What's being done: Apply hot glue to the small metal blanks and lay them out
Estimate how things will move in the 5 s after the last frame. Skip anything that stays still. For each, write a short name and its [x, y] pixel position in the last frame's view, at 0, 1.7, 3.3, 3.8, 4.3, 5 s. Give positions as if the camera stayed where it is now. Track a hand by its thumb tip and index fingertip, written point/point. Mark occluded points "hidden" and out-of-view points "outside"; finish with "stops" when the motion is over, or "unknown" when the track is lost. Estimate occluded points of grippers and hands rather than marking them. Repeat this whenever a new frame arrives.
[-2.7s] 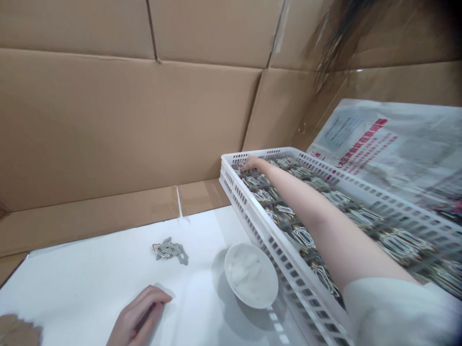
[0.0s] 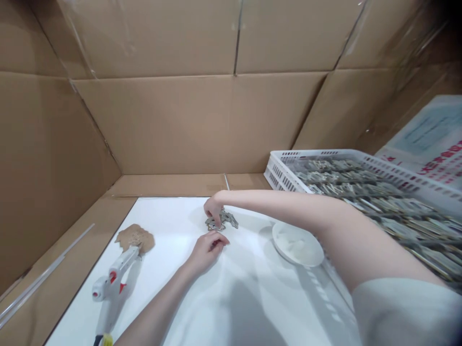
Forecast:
right hand: [221, 230]/[217, 221] [284, 168]/[284, 167] [286, 172]/[277, 168] [285, 169]/[280, 163] unknown

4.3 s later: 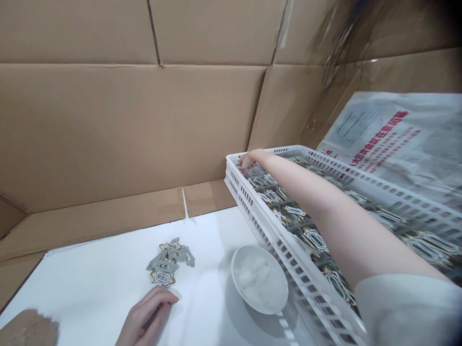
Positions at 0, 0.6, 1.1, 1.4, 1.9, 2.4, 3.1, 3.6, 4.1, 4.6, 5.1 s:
small bunch of metal blanks: hidden [235, 146] [159, 255] [162, 263] [166, 275] [157, 276] [162, 273] [160, 269] stops
left hand: [168, 304]/[176, 308] [169, 304]/[176, 310] [166, 306]/[178, 306] [165, 306]/[179, 305] [153, 298]/[165, 298] [154, 279]/[156, 266] [151, 275]/[153, 262] [155, 261]/[152, 249] [151, 263]/[156, 254] [153, 263]/[154, 254] [154, 261]/[154, 252]

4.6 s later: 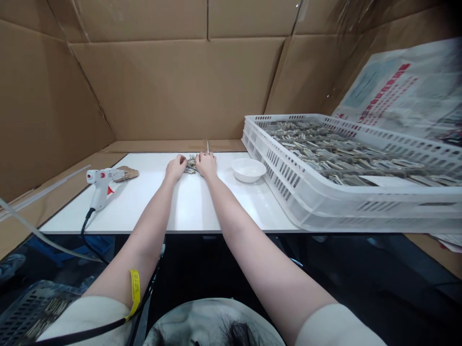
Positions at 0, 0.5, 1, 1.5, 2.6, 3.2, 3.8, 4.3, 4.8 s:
small bunch of metal blanks: [191, 164] [192, 165] [191, 164] [190, 164] [217, 161] stops
flat oval metal blank: hidden hidden hidden hidden [192, 159] [195, 161] [197, 164] [197, 165] [202, 165]
left hand: [186, 161]/[187, 160] [187, 161]/[187, 159] [185, 163]/[186, 159] [183, 164]/[188, 160] [195, 157]/[193, 156] [201, 158]/[198, 158] [202, 161]/[200, 161] [204, 162]/[201, 161] [209, 164]/[208, 162]
right hand: [198, 155]/[199, 157] [198, 155]/[199, 157] [198, 158]/[197, 158] [200, 159]/[199, 158] [220, 142]/[213, 138] [238, 163]/[233, 158] [235, 172]/[231, 169] [235, 165]/[231, 162] [219, 151]/[215, 153]

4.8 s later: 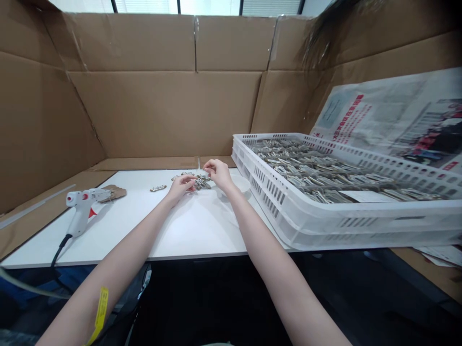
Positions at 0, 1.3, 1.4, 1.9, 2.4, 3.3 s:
flat oval metal blank: [191, 183] [192, 178] [192, 178] [192, 178] [192, 178] [159, 180]
small translucent white insert: [204, 169] [195, 173] [195, 174] [195, 174] [194, 174] hidden
left hand: [198, 181]/[197, 179] [196, 182]/[192, 169] [196, 183]/[192, 169] [197, 183]/[194, 169] [198, 183]/[194, 170] [160, 183]/[158, 174]
right hand: [208, 169]/[204, 170] [200, 178]/[200, 178] [199, 178]/[200, 178] [198, 179]/[201, 178] [197, 179]/[201, 177] [212, 163]/[211, 169]

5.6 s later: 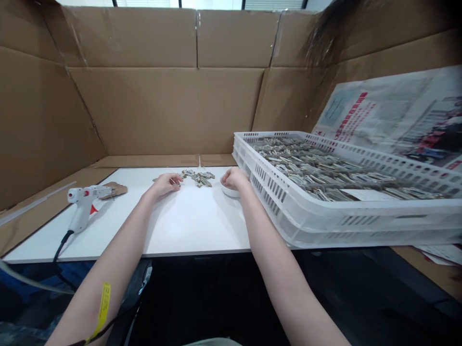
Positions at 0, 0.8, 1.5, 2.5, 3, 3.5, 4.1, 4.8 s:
flat oval metal blank: hidden [178, 182] [179, 178] [191, 176] [194, 181] stops
small translucent white insert: hidden hidden [224, 177] [200, 169] [199, 170] [199, 174] [198, 177] hidden
left hand: [180, 188]/[182, 183] [180, 186]/[180, 181] [179, 182]/[182, 177] [197, 177]/[199, 166] [200, 175]/[201, 175] [190, 172]/[198, 176] [191, 170]/[201, 176] [191, 168]/[201, 177]
right hand: [227, 185]/[225, 183] [227, 186]/[226, 182] [225, 180]/[225, 177] [204, 172]/[207, 166] [201, 171]/[204, 166] [200, 179]/[201, 173] stops

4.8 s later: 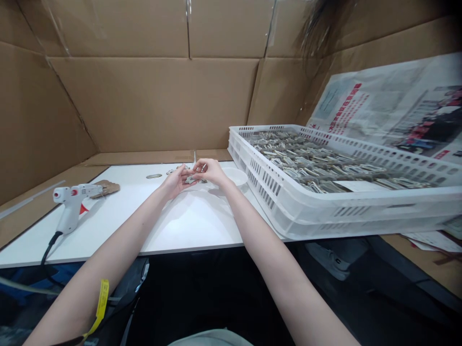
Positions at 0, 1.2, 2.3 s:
flat oval metal blank: [191, 179] [188, 174] [161, 176]
left hand: [185, 164]/[196, 172] [193, 180]/[193, 171] [163, 181]/[162, 174]
right hand: [193, 178]/[194, 171] [195, 161]/[199, 168] [197, 160]/[200, 169]

